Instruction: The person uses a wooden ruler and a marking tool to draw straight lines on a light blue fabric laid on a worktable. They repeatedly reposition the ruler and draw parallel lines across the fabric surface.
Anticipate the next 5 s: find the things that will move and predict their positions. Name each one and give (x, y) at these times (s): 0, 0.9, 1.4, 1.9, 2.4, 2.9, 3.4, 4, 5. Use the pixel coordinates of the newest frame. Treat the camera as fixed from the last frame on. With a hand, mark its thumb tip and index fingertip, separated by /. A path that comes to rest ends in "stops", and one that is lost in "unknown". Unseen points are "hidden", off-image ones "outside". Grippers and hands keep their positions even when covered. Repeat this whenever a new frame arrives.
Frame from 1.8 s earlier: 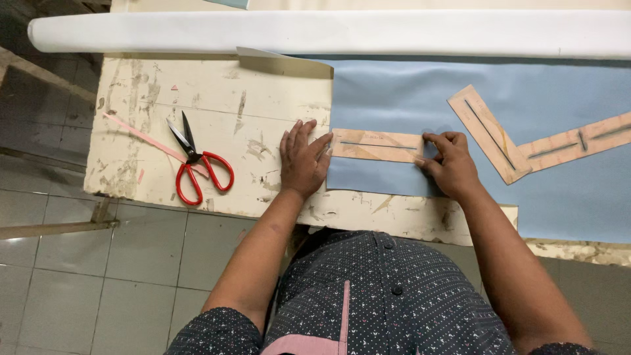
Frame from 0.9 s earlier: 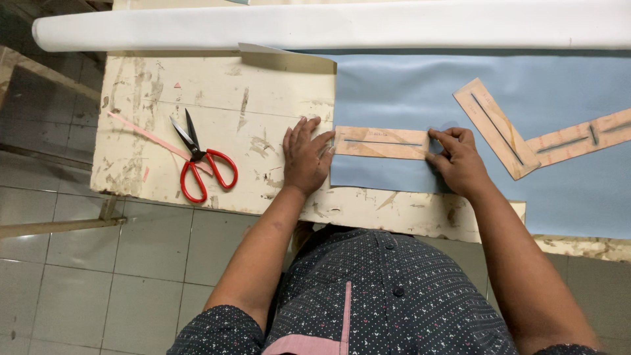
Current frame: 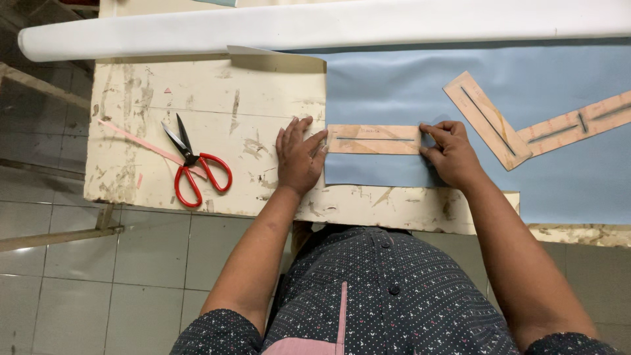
thin marking tool: hidden hidden (400, 117) (337, 132) (338, 113) (342, 115) (346, 118) (390, 120) (436, 143)
left hand: (324, 151)/(326, 133) (326, 150)/(332, 141) (395, 183)/(388, 146) (397, 187)/(388, 154) (396, 186)/(390, 156) (397, 188)/(390, 156) (394, 189)/(390, 151) (393, 188)/(388, 150) (387, 188)/(382, 151)
right hand: (418, 146)/(417, 120) (419, 147)/(419, 121) (396, 117)/(395, 111) (328, 137)/(332, 135) (329, 115)/(332, 113) (334, 115)/(334, 112) (337, 117)/(339, 113) (385, 120)/(385, 116) (434, 145)/(436, 142)

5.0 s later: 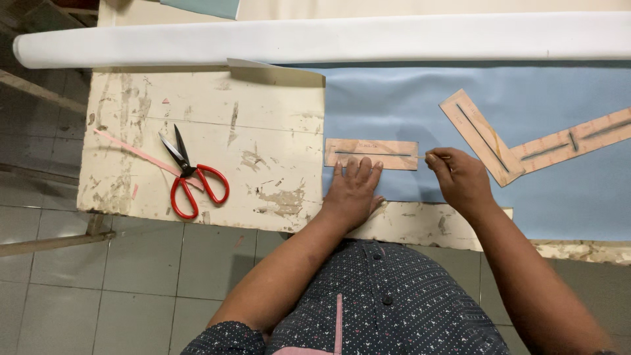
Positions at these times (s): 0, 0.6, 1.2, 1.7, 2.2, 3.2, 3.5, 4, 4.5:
short wooden slotted ruler: (372, 154) (373, 154) (375, 154) (384, 118) (378, 125) stops
thin marking tool: (432, 157) (384, 150) (415, 127) (444, 106) (435, 107) (429, 112) (429, 112) (428, 113) (350, 104)
left hand: (383, 200)/(378, 162) (385, 202)/(378, 166) (386, 200)/(380, 163) (384, 188)/(378, 156) (382, 184)/(369, 148) (379, 185)/(365, 146) (378, 184)/(364, 146) (389, 182)/(376, 137) (391, 184)/(383, 140)
right hand: (430, 159)/(431, 155) (381, 153)/(384, 149) (407, 153)/(419, 134) (423, 109)/(427, 106) (417, 112)/(420, 108) (409, 110)/(417, 105) (409, 110)/(415, 105) (407, 110)/(415, 104) (337, 101)/(338, 99)

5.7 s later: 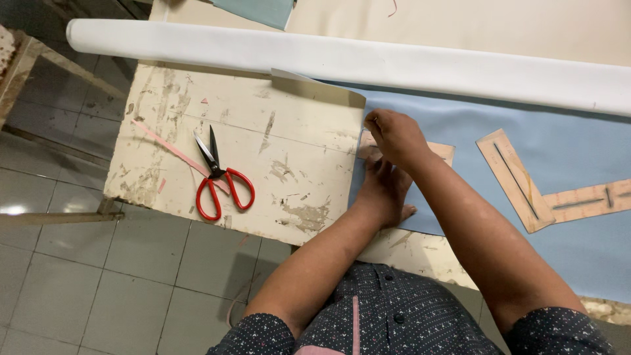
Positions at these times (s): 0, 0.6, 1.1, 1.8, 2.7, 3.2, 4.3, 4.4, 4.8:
short wooden slotted ruler: (407, 151) (401, 153) (399, 153) (401, 154) (400, 161) (406, 131) stops
thin marking tool: (371, 118) (456, 144) (458, 152) (448, 156) (452, 135) (455, 124) stops
left hand: (413, 213)/(412, 161) (408, 212)/(404, 163) (406, 211)/(401, 164) (407, 215)/(400, 167) (403, 220)/(401, 178) (404, 204)/(405, 175) (407, 183)/(399, 141) stops
right hand: (358, 116)/(360, 115) (449, 137)/(449, 135) (453, 148)/(454, 148) (442, 155)/(444, 154) (426, 170)/(444, 154) (435, 127)/(443, 114) (444, 121)/(449, 112) stops

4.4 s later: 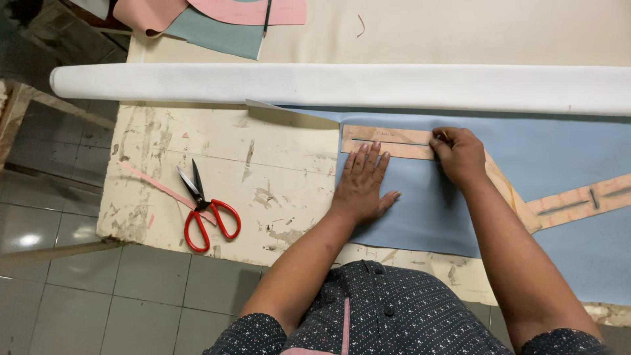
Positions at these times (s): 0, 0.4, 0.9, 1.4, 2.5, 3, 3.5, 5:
thin marking tool: (443, 135) (441, 136) (442, 137) (440, 139) (360, 127) (349, 128) (349, 115) (443, 158)
left hand: (397, 193)/(385, 151) (396, 193)/(384, 152) (397, 193)/(384, 151) (396, 194)/(383, 152) (401, 198)/(397, 161) (405, 198)/(400, 165) (405, 198)/(403, 164) (398, 200)/(402, 154)
right hand: (426, 131)/(431, 120) (425, 132)/(430, 121) (425, 131)/(429, 122) (424, 133)/(428, 123) (353, 128)/(356, 128) (335, 133)/(341, 135) (337, 112)/(340, 111) (441, 156)/(442, 154)

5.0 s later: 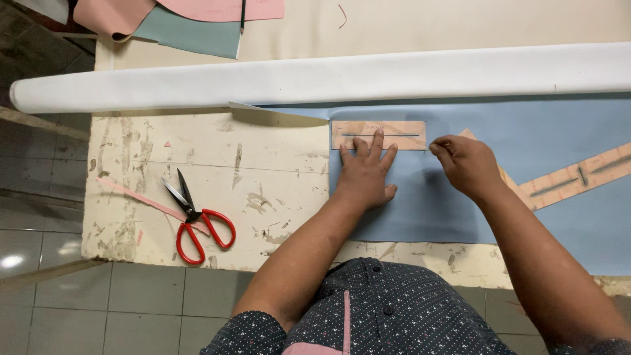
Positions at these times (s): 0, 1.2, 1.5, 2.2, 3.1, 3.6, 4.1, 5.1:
short wooden slotted ruler: (379, 135) (370, 140) (347, 138) (376, 210) (492, 192) (455, 198) (450, 198) (447, 202)
short wooden slotted ruler: (501, 176) (501, 176) (475, 177) (566, 170) stops
long wooden ruler with two slots: (582, 176) (582, 176) (578, 187) outside stops
thin marking tool: (435, 146) (409, 127) hidden hidden hidden hidden hidden hidden
left hand: (393, 190)/(393, 144) (387, 194)/(382, 152) (343, 159)/(338, 128) (382, 223)/(382, 189) (403, 227)/(397, 198) (414, 232)/(404, 213) (458, 242)/(449, 207) (454, 247)/(441, 209)
right hand: (432, 143)/(433, 141) (406, 124)/(406, 121) (445, 205)/(452, 188) (403, 223)/(407, 192) (511, 205)/(517, 199) (497, 217)/(511, 201) (492, 211)/(499, 191) (502, 213)/(497, 194)

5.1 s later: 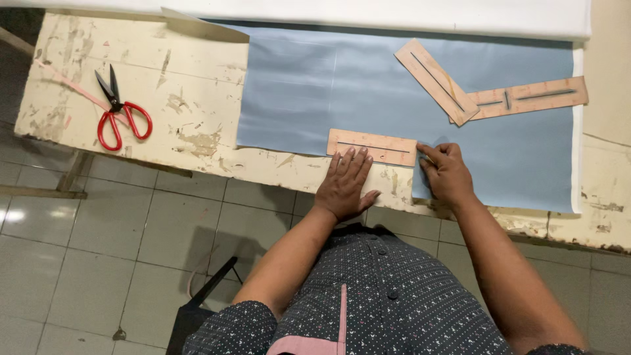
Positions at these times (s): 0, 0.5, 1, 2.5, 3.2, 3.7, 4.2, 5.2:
thin marking tool: hidden hidden hidden (350, 121) (374, 126) (429, 136) (427, 166) (353, 160)
left hand: (377, 193)/(367, 156) (377, 193)/(369, 157) (377, 193)/(369, 157) (383, 196)/(384, 162) (382, 196)/(386, 158) (379, 192)/(385, 156) (379, 176)/(381, 160) (394, 115)/(381, 150)
right hand: (418, 158)/(415, 141) (414, 162)/(417, 143) (414, 163)/(417, 145) (344, 113)/(340, 114) (368, 127)/(369, 124) (423, 134)/(425, 134) (423, 166)/(425, 164) (354, 164)/(342, 153)

